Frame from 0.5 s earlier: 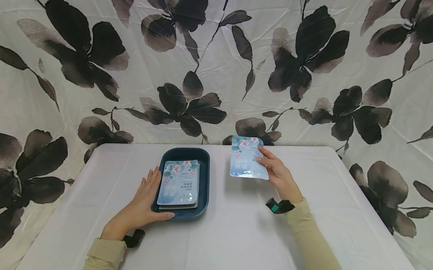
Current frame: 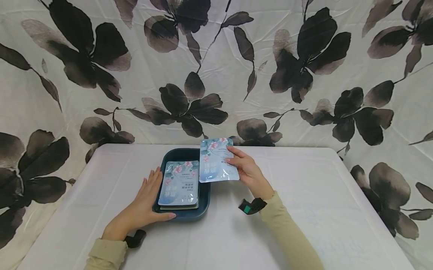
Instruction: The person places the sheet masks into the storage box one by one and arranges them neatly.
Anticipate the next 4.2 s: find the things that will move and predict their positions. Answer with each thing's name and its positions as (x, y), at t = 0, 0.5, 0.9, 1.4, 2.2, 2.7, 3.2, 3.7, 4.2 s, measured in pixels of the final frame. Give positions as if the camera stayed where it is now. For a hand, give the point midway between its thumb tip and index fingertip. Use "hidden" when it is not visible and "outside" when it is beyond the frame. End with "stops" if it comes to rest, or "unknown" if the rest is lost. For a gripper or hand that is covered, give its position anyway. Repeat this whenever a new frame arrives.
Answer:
light blue floral sheet mask packet: (218, 160) (189, 169) (183, 174) (180, 180) stops
right hand: (221, 153) (190, 159) (184, 166) (185, 172) stops

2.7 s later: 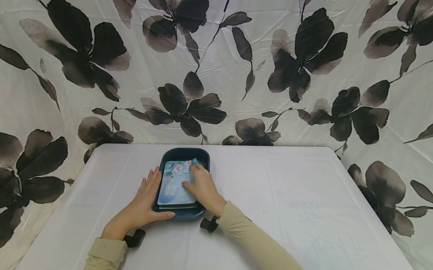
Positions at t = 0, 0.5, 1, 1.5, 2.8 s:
right hand: (181, 174) (180, 174) (182, 175) (182, 174) (170, 189)

